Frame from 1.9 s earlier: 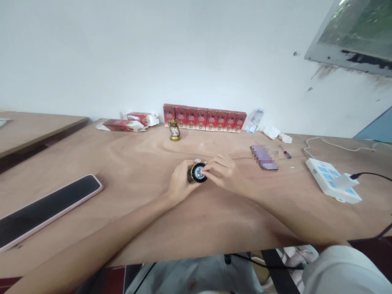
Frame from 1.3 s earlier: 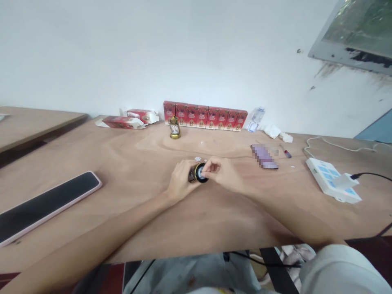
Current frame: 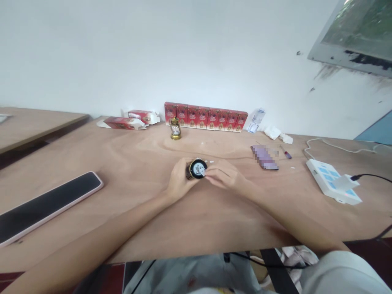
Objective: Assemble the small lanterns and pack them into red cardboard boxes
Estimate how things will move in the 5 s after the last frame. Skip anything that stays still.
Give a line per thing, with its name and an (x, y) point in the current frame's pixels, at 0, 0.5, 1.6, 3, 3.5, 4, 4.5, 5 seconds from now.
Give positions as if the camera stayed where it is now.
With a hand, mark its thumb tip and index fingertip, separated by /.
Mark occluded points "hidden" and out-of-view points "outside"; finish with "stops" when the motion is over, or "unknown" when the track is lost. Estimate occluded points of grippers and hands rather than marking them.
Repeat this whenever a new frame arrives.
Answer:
small brass lantern: (196, 169) (196, 169) (196, 169) (191, 165) (189, 163) (184, 159) (189, 160) (190, 163)
left hand: (202, 175)/(195, 163) (201, 175)/(196, 163) (202, 175)/(195, 163) (195, 170)/(190, 164) (192, 168)/(190, 162) (188, 165)/(187, 159) (191, 169)/(193, 164) (193, 171)/(193, 167)
right hand: (208, 177)/(205, 177) (204, 167)/(200, 167) (200, 168)/(201, 168) (216, 151)/(213, 146) (212, 145)/(208, 144) (213, 163)/(211, 165) (211, 165)/(211, 166) (216, 164)/(212, 168)

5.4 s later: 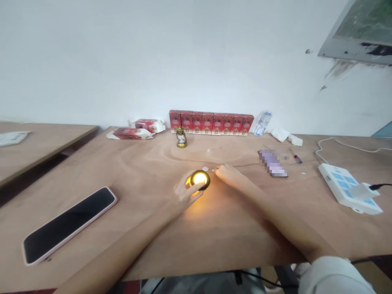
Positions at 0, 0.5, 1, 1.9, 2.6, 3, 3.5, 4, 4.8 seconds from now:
small brass lantern: (198, 180) (199, 179) (198, 181) (198, 180) (194, 180) (193, 179) (191, 179) (192, 176) (197, 173)
left hand: (199, 187)/(202, 185) (201, 187)/(196, 170) (202, 187)/(196, 173) (202, 186)/(198, 171) (200, 181)/(194, 167) (195, 181)/(194, 170) (196, 182)/(189, 167) (198, 180)/(190, 168) (197, 178)/(191, 170)
right hand: (220, 174)/(217, 177) (220, 158)/(216, 155) (205, 181)/(203, 182) (203, 181)/(202, 182) (218, 153)/(215, 151) (219, 154)/(215, 153) (218, 144)/(214, 145) (230, 152)/(226, 153) (228, 160)/(225, 161)

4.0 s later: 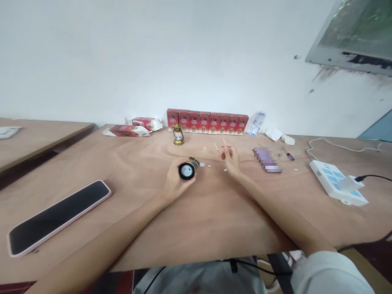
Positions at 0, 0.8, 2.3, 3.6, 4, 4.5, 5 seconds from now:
small brass lantern: (189, 169) (193, 167) (197, 166) (198, 167) (201, 167) (201, 168) (198, 165)
left hand: (194, 173)/(187, 161) (194, 172)/(188, 163) (193, 173)/(186, 164) (198, 174)/(188, 165) (198, 172)/(190, 165) (193, 168)/(189, 166) (204, 179)/(197, 163)
right hand: (226, 147)/(222, 149) (224, 157)/(222, 158) (217, 155)/(216, 159) (210, 157)/(205, 160) (205, 160)/(206, 152) (205, 163)/(208, 155) (198, 172)/(202, 157)

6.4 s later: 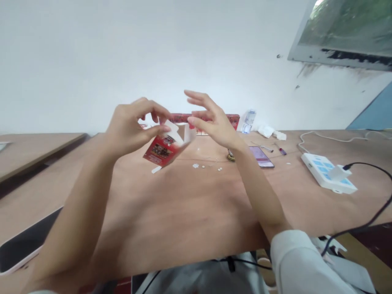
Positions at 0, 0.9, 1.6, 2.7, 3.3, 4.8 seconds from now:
red cardboard box: (167, 147) (185, 150) (189, 132) (189, 131) (179, 131) (180, 134)
left hand: (172, 127)/(169, 118) (180, 132)/(185, 130) (189, 144)/(193, 123) (191, 145)/(193, 129) (183, 134)/(182, 127) (196, 146)/(183, 118)
right hand: (189, 120)/(184, 96) (193, 129)/(197, 141) (198, 133)/(197, 125) (196, 116)/(191, 115) (195, 114)/(183, 114) (184, 132)/(183, 121)

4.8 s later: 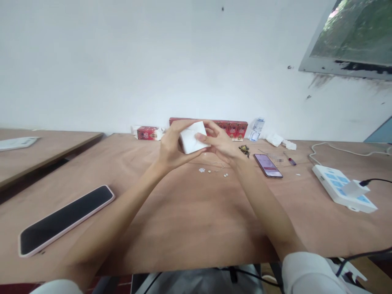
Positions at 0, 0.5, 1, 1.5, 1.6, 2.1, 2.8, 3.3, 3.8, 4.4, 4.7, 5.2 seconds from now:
small brass lantern: (244, 152) (244, 152) (242, 157) (222, 157) (216, 147) (216, 134) (209, 133) (211, 134) (216, 133) (217, 134) (218, 132) (232, 123)
red cardboard box: (193, 138) (179, 137) (184, 141) (195, 149) (193, 156) (198, 155) (200, 154) (194, 157) (195, 161) (196, 162) (197, 161) (205, 155)
left hand: (205, 150)/(196, 124) (180, 129)/(171, 104) (188, 140)/(178, 115) (200, 156)/(192, 136) (202, 159)/(194, 139) (205, 158)/(195, 136) (205, 152)/(200, 132) (199, 160)/(205, 142) (201, 163)/(210, 134) (204, 163)/(212, 141) (204, 163)/(212, 139) (208, 157)/(209, 133)
right hand: (195, 136)/(195, 126) (180, 162)/(174, 154) (240, 152)/(241, 138) (231, 151)/(224, 137) (226, 141)/(222, 128) (218, 126)/(218, 118) (204, 134)/(209, 127) (211, 125)/(215, 117) (215, 120)/(223, 112) (213, 122)/(219, 115) (215, 120)/(220, 111) (249, 106)/(244, 100)

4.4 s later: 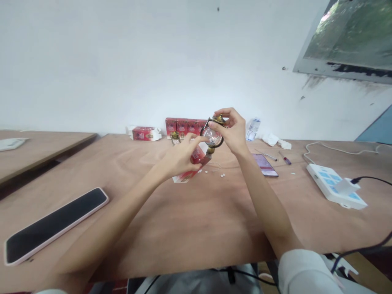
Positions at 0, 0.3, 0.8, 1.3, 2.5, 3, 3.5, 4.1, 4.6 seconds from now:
small brass lantern: (213, 135) (213, 133) (228, 123) (223, 127) (210, 137) (208, 135) (203, 138) (205, 139) hidden
red cardboard box: (192, 163) (193, 162) (201, 156) (202, 156) (201, 158) (199, 151) (199, 163) (204, 154) (204, 155)
left hand: (201, 164)/(208, 142) (200, 164)/(208, 139) (204, 157)/(205, 133) (210, 160)/(197, 139) (206, 158)/(199, 134) (205, 156)/(197, 132) (207, 160)/(199, 136) (206, 151)/(199, 119) (206, 152)/(203, 133)
right hand: (209, 123)/(215, 115) (211, 120)/(215, 111) (244, 107)/(239, 101) (238, 107)/(235, 106) (206, 126)/(205, 123) (213, 124)/(210, 122) (199, 130)/(198, 132) (218, 122)/(212, 112) (214, 133)/(203, 122)

